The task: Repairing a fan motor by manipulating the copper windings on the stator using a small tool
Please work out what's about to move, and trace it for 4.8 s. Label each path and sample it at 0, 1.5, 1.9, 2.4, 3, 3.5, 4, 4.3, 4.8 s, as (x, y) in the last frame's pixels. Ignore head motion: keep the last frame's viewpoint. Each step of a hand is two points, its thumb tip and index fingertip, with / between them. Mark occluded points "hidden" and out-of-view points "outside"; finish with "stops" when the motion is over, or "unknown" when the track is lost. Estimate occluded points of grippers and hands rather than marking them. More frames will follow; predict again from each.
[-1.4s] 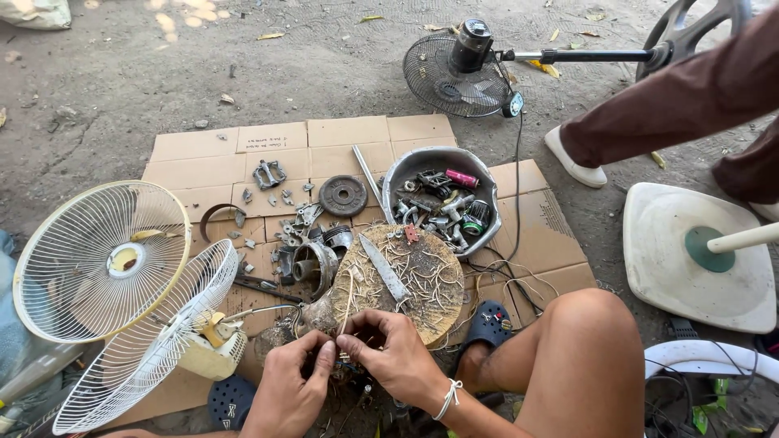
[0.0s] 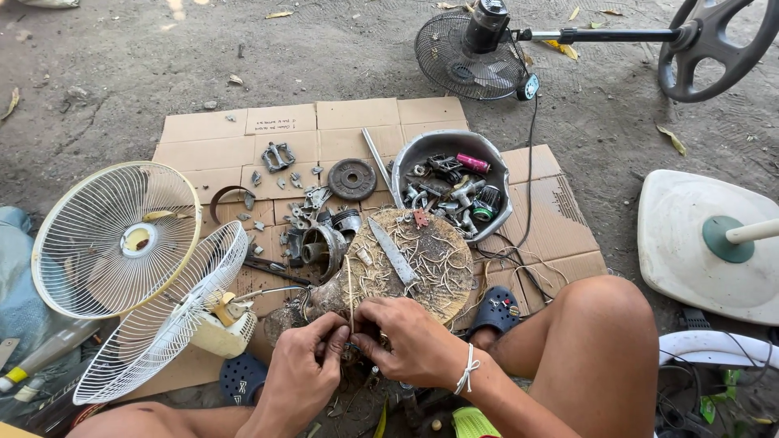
thin cream-insulated wire bundle: (352, 319) (355, 317) (355, 315) (356, 307) (355, 294) (351, 307) (348, 319) (346, 322) (319, 322)
left hand: (342, 338)/(348, 342) (358, 339)/(354, 348) (355, 329)/(356, 345) (329, 317)/(357, 324) (331, 323)/(319, 289) (354, 326)/(359, 316) (360, 335)/(356, 357) (365, 340)/(366, 356) (255, 375)/(267, 374)
right hand: (359, 342)/(364, 331) (367, 330)/(382, 332) (370, 322)/(379, 324) (367, 313)/(365, 311) (368, 310)/(368, 309) (364, 323)/(361, 323) (365, 337)/(375, 343) (359, 342)/(379, 339) (496, 209)/(487, 206)

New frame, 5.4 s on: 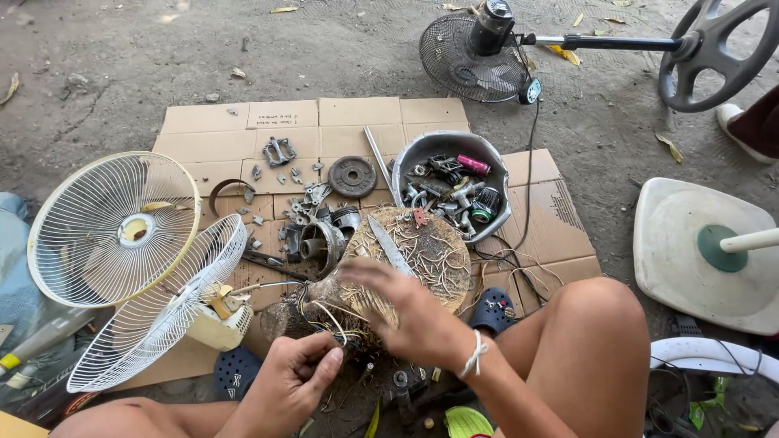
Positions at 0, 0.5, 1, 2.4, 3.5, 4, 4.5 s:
thin cream-insulated wire bundle: (332, 326) (342, 331) (343, 329) (347, 320) (337, 316) (342, 312) (346, 309)
left hand: (338, 357)/(329, 380) (324, 337)/(333, 334) (326, 343)/(332, 340) (343, 348)/(345, 334) (343, 334)/(341, 334) (342, 341)/(349, 332) (349, 334)/(355, 321)
right hand: (367, 315)/(336, 275) (363, 335)/(359, 330) (361, 333)/(358, 326) (352, 343)/(362, 332) (346, 330)/(364, 334) (339, 331)/(370, 340) (353, 320)/(376, 329)

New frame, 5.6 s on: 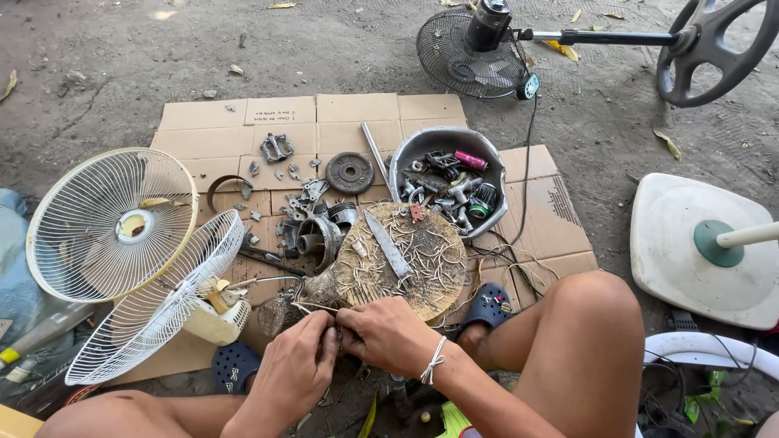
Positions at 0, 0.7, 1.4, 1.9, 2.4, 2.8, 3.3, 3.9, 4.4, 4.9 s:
thin cream-insulated wire bundle: (326, 311) (360, 322) (341, 330) (346, 334) (340, 317) (336, 316) (335, 316) (327, 323) (331, 316) (330, 325)
left hand: (332, 334)/(331, 332) (356, 361)/(339, 393) (344, 348)/(344, 361) (329, 346)/(337, 345) (332, 338)/(341, 333) (331, 338)/(335, 333) (331, 339)/(333, 339) (328, 338)/(328, 352) (348, 339)/(348, 349) (288, 350)/(296, 367)
right hand: (341, 335)/(351, 327) (411, 259)/(404, 266) (352, 342)/(339, 326) (373, 321)/(368, 324) (340, 327)/(349, 327) (344, 336)/(340, 330) (339, 336)/(341, 334) (330, 338)/(344, 360) (334, 330)/(359, 343) (516, 194)/(507, 209)

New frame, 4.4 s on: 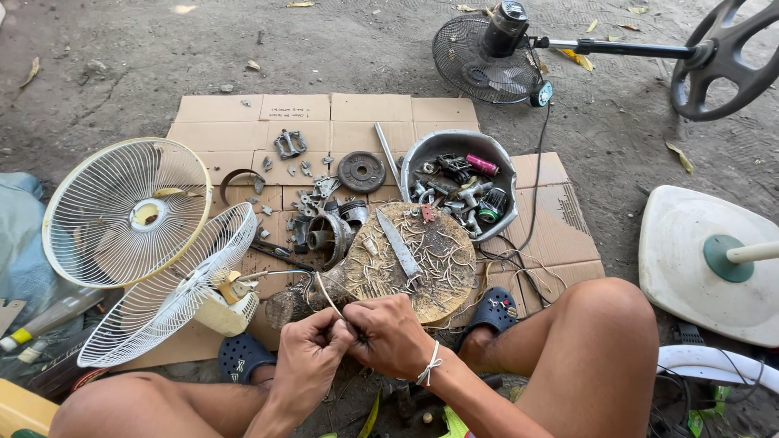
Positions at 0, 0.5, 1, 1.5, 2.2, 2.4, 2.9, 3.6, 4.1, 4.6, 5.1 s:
thin cream-insulated wire bundle: (336, 309) (334, 318) (337, 327) (342, 330) (338, 322) (338, 327) (352, 310) (357, 296) (361, 302) (354, 298) (348, 299)
left hand: (352, 333)/(351, 343) (292, 341)/(299, 359) (332, 343)/(334, 359) (331, 339)/(337, 342) (327, 329)/(334, 330) (331, 328)/(340, 328) (348, 323)/(358, 336) (365, 309)/(361, 346) (359, 317)/(362, 340) (359, 306)/(348, 346) (364, 305)/(355, 348)
right hand: (339, 324)/(363, 337) (524, 194)/(515, 209) (346, 343)/(326, 315) (346, 342)/(334, 329) (335, 336)/(337, 324) (338, 327)/(341, 318) (362, 293)/(360, 293) (368, 281)/(361, 283) (369, 285)/(366, 293) (352, 283)/(337, 289) (356, 277)/(350, 294)

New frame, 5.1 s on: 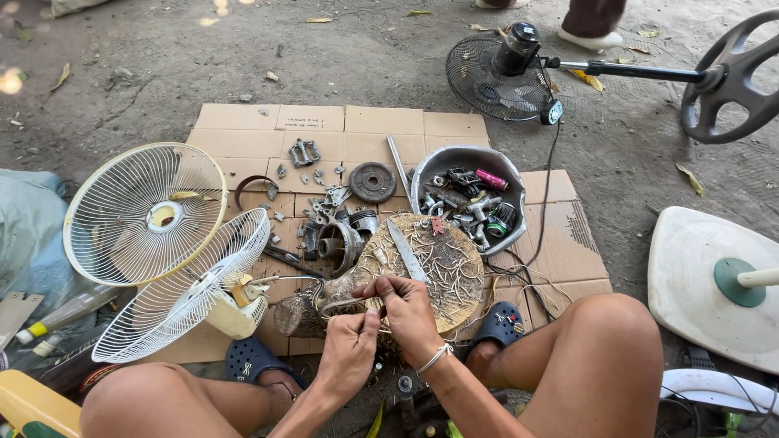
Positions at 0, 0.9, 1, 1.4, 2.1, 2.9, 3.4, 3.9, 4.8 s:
thin cream-insulated wire bundle: (363, 303) (404, 352) (399, 333) (371, 319) (366, 317) (347, 321) (363, 319) (371, 313) (375, 311)
left hand: (378, 310)/(366, 351) (408, 407)/(394, 436) (386, 388)/(375, 421) (379, 339)/(362, 365) (371, 331)/(358, 365) (325, 290)/(324, 291) (355, 314)/(362, 300) (368, 331)/(375, 324) (374, 316)/(379, 314)
right hand: (372, 282)/(365, 298) (496, 248)/(498, 244) (539, 211)/(518, 213) (485, 221)/(464, 230) (428, 268)/(412, 267) (393, 307)/(379, 301) (382, 314)/(380, 312) (379, 306)/(376, 295) (374, 310)/(372, 304)

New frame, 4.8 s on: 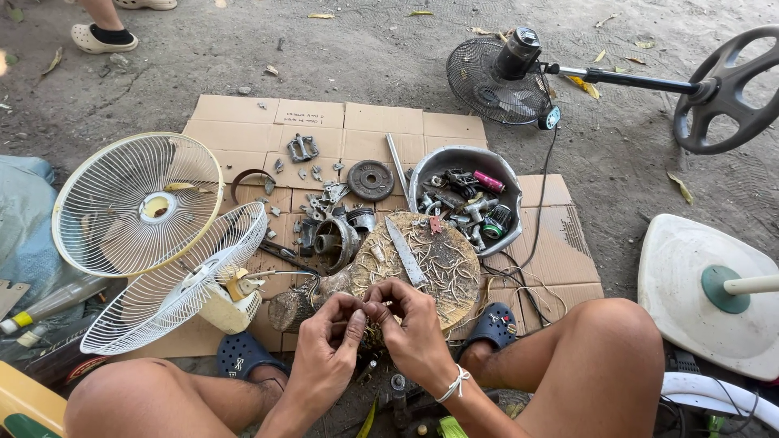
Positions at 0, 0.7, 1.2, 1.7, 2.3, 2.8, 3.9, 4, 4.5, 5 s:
thin cream-insulated wire bundle: (368, 314) (374, 309) (373, 324) (367, 324) (378, 326) (362, 306) (356, 309) (353, 308) (349, 316) (350, 316)
left hand: (367, 319)/(372, 317) (374, 315)/(383, 309) (368, 354)/(373, 352) (353, 329)/(358, 329) (363, 341)/(369, 339) (349, 320)/(358, 317) (355, 333)/(364, 344) (352, 331)/(363, 340) (349, 324)/(355, 343) (346, 322)/(350, 340)
right hand: (367, 313)/(365, 307) (377, 304)/(372, 301) (524, 221)/(524, 223) (381, 325)/(373, 304) (412, 315)/(395, 316) (357, 331)/(362, 323) (362, 319)/(349, 327) (357, 317)/(348, 329) (365, 313)/(364, 318) (364, 302)/(369, 320)

